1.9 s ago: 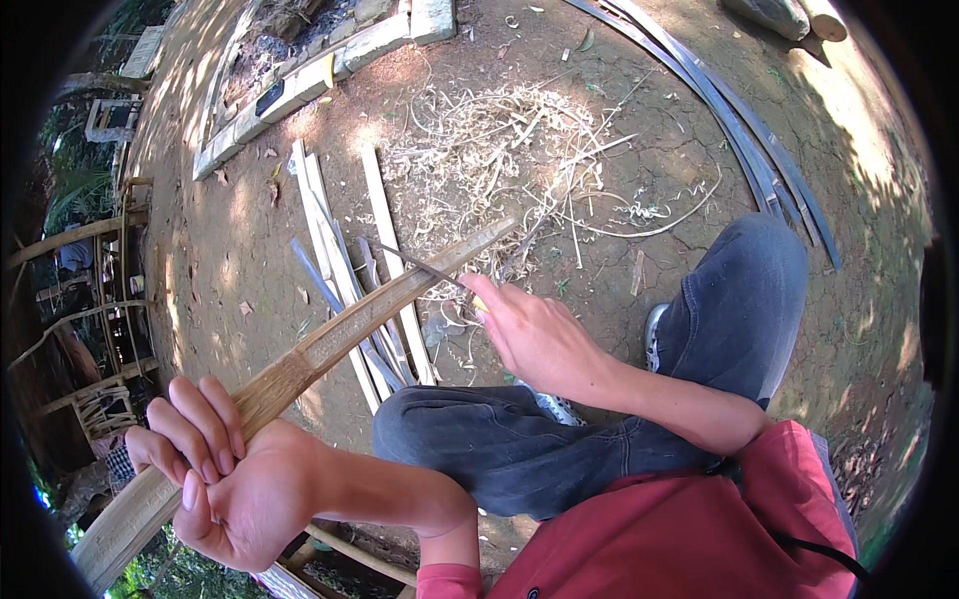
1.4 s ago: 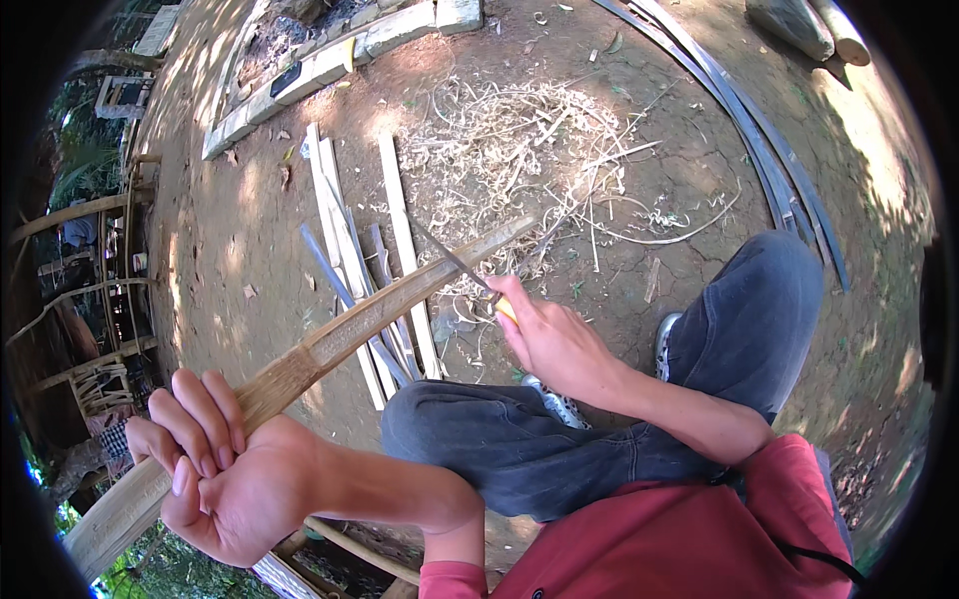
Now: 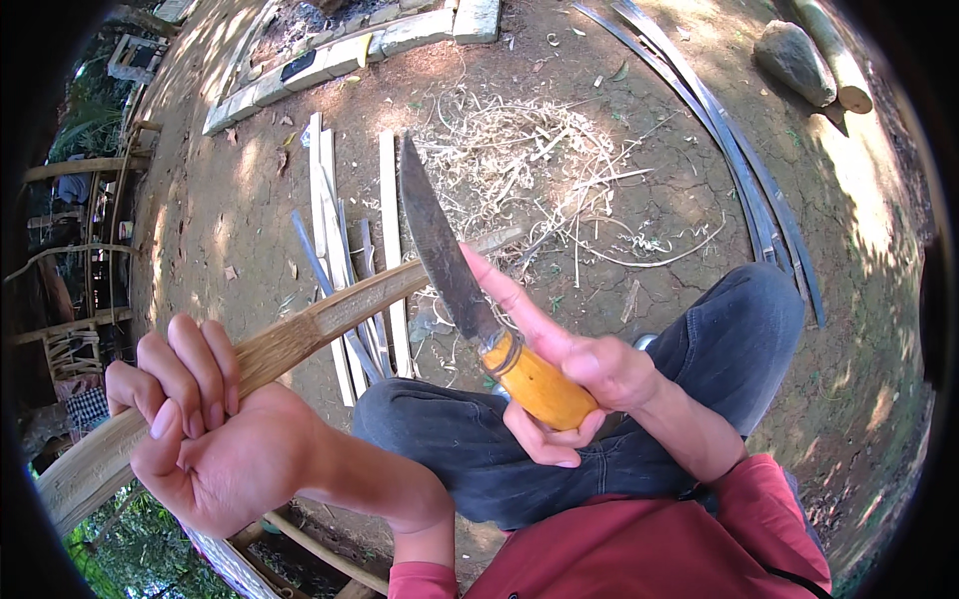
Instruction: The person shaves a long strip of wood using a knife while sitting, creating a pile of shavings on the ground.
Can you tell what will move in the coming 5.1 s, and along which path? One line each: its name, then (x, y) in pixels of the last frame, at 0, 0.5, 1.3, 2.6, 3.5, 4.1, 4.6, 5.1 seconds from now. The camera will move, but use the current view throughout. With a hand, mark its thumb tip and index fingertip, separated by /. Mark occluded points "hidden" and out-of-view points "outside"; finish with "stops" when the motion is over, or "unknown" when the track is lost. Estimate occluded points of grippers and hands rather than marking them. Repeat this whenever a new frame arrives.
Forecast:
knife with yellow handle: (479, 325) (493, 270) (461, 283) (462, 323) (457, 340) (454, 332) (455, 314) (454, 272)
left hand: (158, 410)/(168, 427) (166, 409)/(170, 425) (171, 411)/(175, 426) (177, 412)/(174, 432) (176, 412)/(173, 432) (177, 413)/(173, 430) (178, 410)/(176, 430) (175, 403)/(177, 424)
right hand: (563, 366)/(475, 268) (535, 303)/(482, 334) (522, 354)/(495, 265) (634, 383)/(476, 355) (626, 386)/(473, 356) (631, 376)/(471, 353) (632, 330)/(475, 343) (567, 408)/(469, 301)

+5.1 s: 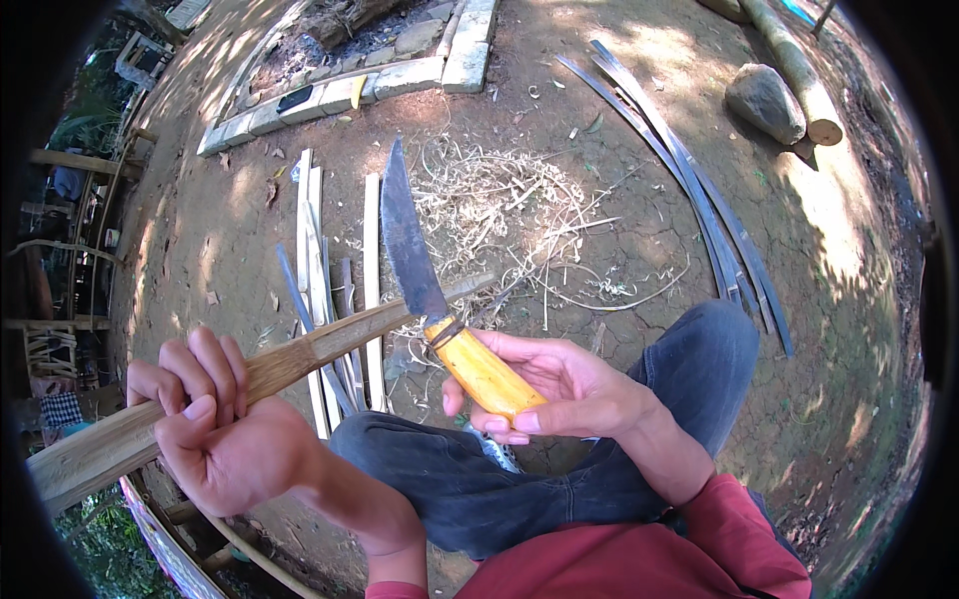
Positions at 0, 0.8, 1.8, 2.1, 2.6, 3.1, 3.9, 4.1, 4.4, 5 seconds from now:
knife with yellow handle: (432, 307) (425, 348) (476, 273) (474, 278) (472, 278) (478, 283) (463, 291) stops
right hand: (524, 421)/(443, 334) (518, 448)/(497, 272) (482, 335)/(486, 328) (492, 328)/(504, 320) (490, 324)/(502, 317) (482, 335)/(490, 338) (486, 335)/(494, 316) (484, 333)/(489, 302) (484, 335)/(485, 302) (480, 341)/(483, 324)

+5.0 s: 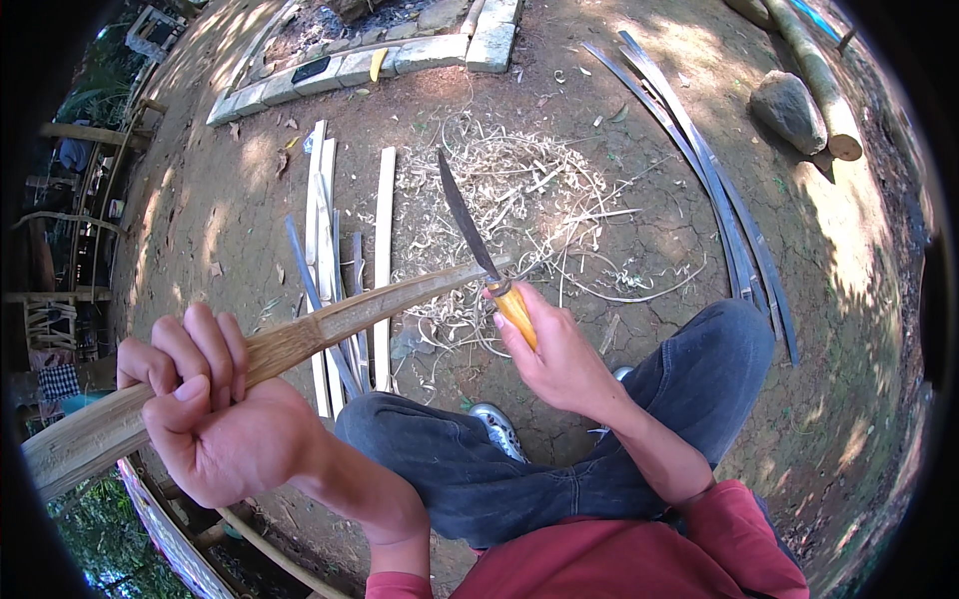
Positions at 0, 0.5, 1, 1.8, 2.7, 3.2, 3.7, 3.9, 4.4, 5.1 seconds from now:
long tapered bamboo strip: (298, 338) (297, 338) (296, 338) (296, 339) (287, 344) (279, 344) (282, 338) (283, 338) (281, 341) (274, 345)
knife with yellow handle: (491, 271) (495, 271) (488, 275) (488, 262) (469, 292) (468, 295) (465, 289) (467, 287) (473, 290) (469, 299)
right hand: (505, 325)/(508, 306) (501, 320)/(507, 317) (504, 316)/(518, 309) (494, 312)/(493, 319) (484, 330)/(498, 328) (480, 331)/(492, 325) (469, 326)/(476, 301) (467, 328)/(477, 290) (463, 341)/(487, 260) (464, 363)/(484, 265)

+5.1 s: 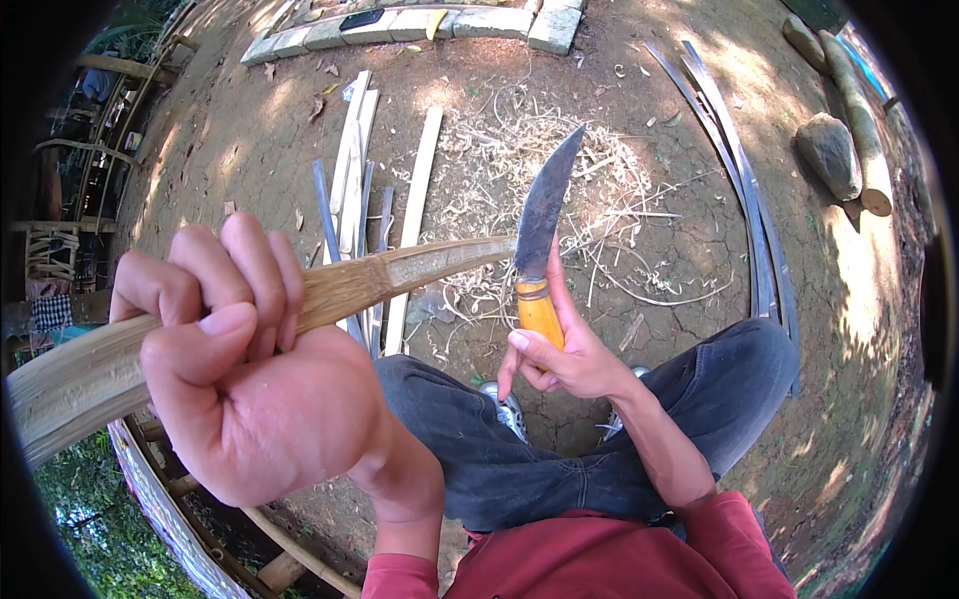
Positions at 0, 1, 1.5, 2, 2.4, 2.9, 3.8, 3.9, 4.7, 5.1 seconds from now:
long tapered bamboo strip: (357, 283) (355, 286) (326, 278) (357, 286) (394, 287) (414, 284) (344, 265) (341, 262) (365, 258) (354, 225)
knife with yellow handle: (530, 271) (520, 254) (506, 268) (514, 261) (504, 266) (537, 261) (495, 269) (496, 267) (500, 249) (504, 252)
left hand: (217, 317)/(191, 341) (208, 302)/(190, 341) (188, 277)/(175, 320) (193, 333)/(183, 339) (193, 369)/(185, 349) (171, 368)/(191, 345) (109, 289)/(162, 320) (109, 289)/(162, 320) (70, 408)/(168, 312) (50, 351)/(179, 227)
right hand: (517, 338)/(548, 239) (536, 302)/(542, 274) (523, 316)/(528, 284) (529, 315)/(535, 279) (524, 324)/(527, 286) (549, 304)/(555, 282) (513, 315)/(523, 306) (513, 313)/(524, 305) (520, 293)/(527, 285) (519, 300)/(529, 292)

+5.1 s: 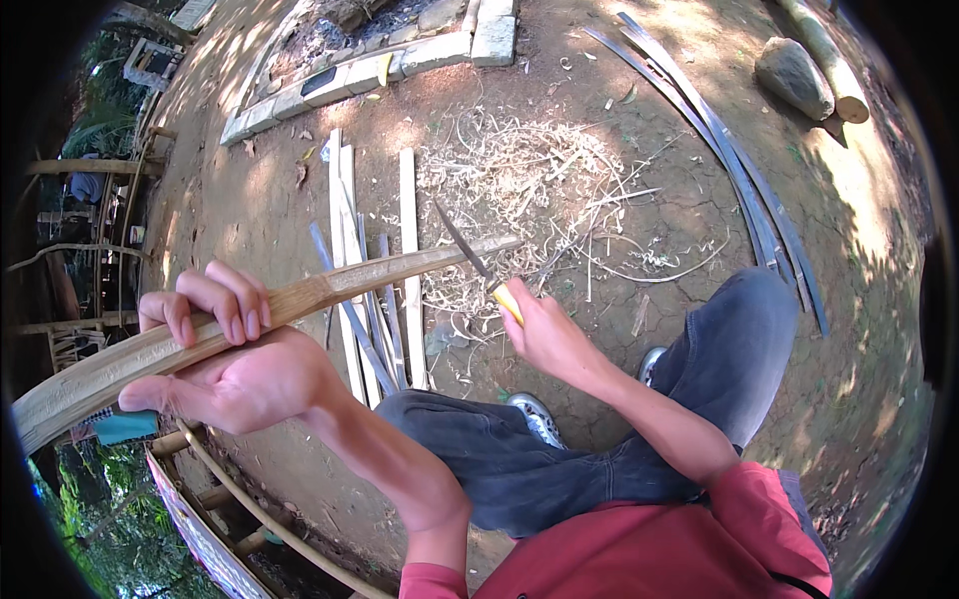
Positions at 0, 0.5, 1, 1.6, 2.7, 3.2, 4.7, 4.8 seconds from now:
long tapered bamboo strip: (307, 295) (311, 302) (311, 332) (301, 334) (305, 329) (311, 326) (305, 332) (303, 330)
knife with yellow handle: (484, 273) (480, 277) (481, 299) (481, 299) (493, 286) stops
left hand: (115, 413)/(190, 322) (124, 430)/(196, 338) (113, 408)/(193, 341) (115, 411)/(180, 336) (121, 435)/(185, 352) (116, 430)/(186, 344) stops
right hand: (508, 313)/(517, 304) (506, 309)/(513, 302) (505, 337)/(512, 323) (502, 330)/(506, 314) (512, 320)/(516, 303) (522, 326)/(527, 313) (521, 321)/(525, 297) (519, 322)/(523, 298)

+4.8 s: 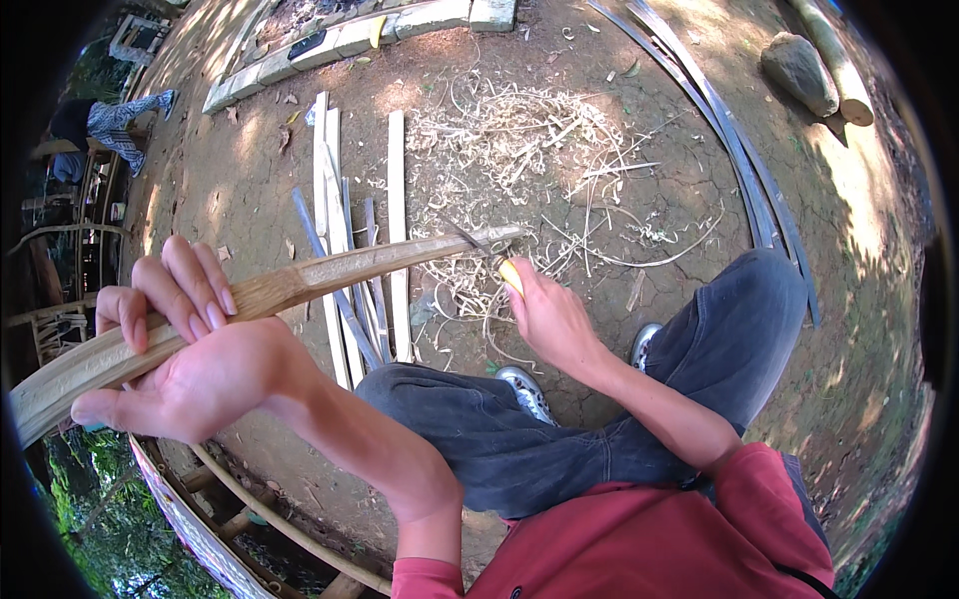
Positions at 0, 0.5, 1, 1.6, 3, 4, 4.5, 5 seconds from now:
left hand: (73, 421)/(148, 306) (63, 415)/(140, 294) (68, 412)/(149, 305) (72, 419)/(152, 318) (76, 436)/(159, 326) (69, 416)/(151, 314) (73, 428)/(153, 320) (77, 437)/(159, 336)
right hand: (515, 290)/(520, 264) (520, 285)/(527, 277) (516, 287)/(525, 275) (517, 280)/(525, 277) (516, 297)/(522, 286) (518, 283)/(528, 277) (508, 302)/(516, 293) (510, 301)/(522, 293)

